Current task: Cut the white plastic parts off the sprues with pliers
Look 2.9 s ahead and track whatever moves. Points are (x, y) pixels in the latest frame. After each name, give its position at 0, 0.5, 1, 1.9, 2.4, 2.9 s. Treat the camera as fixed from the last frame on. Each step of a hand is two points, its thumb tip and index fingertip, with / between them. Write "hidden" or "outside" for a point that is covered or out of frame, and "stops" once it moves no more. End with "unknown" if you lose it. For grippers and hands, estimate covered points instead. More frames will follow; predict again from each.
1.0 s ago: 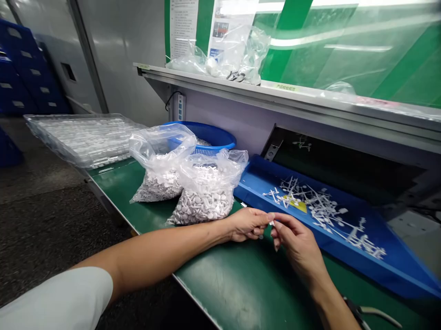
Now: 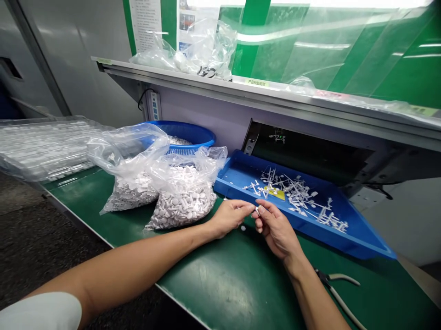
handful of small white plastic parts: (256, 209) (255, 213) (255, 211) (252, 215) (250, 210) (249, 250)
left hand: (254, 206)/(256, 209) (255, 215)/(261, 211) (254, 213)/(261, 210) (255, 210)/(251, 218) (253, 203)/(250, 211) (266, 259)/(253, 255)
right hand: (259, 208)/(256, 204) (257, 210)/(254, 212) (257, 211)/(252, 210) (257, 214)/(251, 210) (257, 212)/(251, 207) (242, 211)/(238, 209)

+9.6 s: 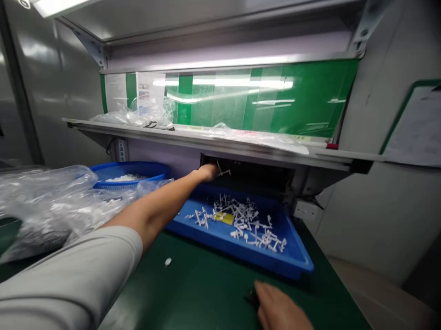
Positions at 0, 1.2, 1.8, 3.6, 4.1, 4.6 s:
grey-handled cutting pliers: (252, 297) (235, 294) (234, 299) (248, 300) hidden hidden
white plastic sprue: (223, 171) (225, 262) (227, 267) (211, 267) stops
left hand: (227, 173)/(224, 172) (213, 285)/(222, 286) (213, 286)/(223, 285) (169, 262)/(166, 260) (151, 258)/(158, 255) (189, 201)/(195, 200)
right hand: (265, 302)/(253, 285) (234, 304)/(232, 292) (235, 306)/(233, 295) (247, 309)/(244, 297) unknown

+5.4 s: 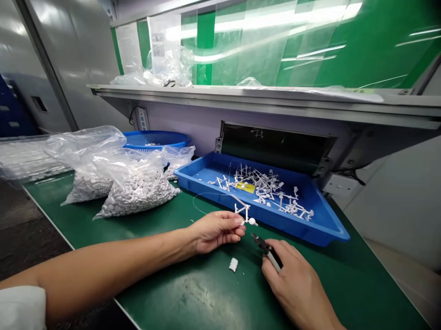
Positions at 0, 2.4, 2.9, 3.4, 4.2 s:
grey-handled cutting pliers: (270, 253) (288, 245) (298, 239) (285, 251) (282, 253)
white plastic sprue: (243, 211) hidden (266, 227) (272, 246) (271, 248)
right hand: (269, 255)/(263, 248) (289, 248)/(281, 245) (295, 245)/(289, 237) (283, 255)/(278, 240) (279, 257)/(275, 249)

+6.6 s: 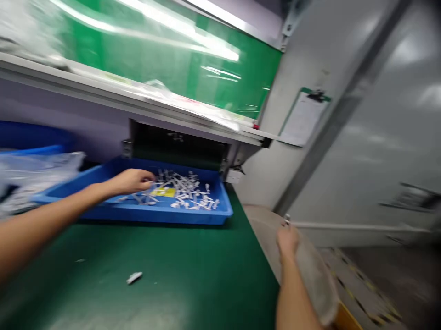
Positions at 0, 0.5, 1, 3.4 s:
grey-handled cutting pliers: (287, 222) (219, 214) (185, 247) (196, 236)
white plastic sprue: hidden hidden (155, 233) (179, 260)
right hand: (267, 213)/(273, 207) (222, 222)/(219, 211) (190, 255)/(184, 247) (195, 242)/(192, 237)

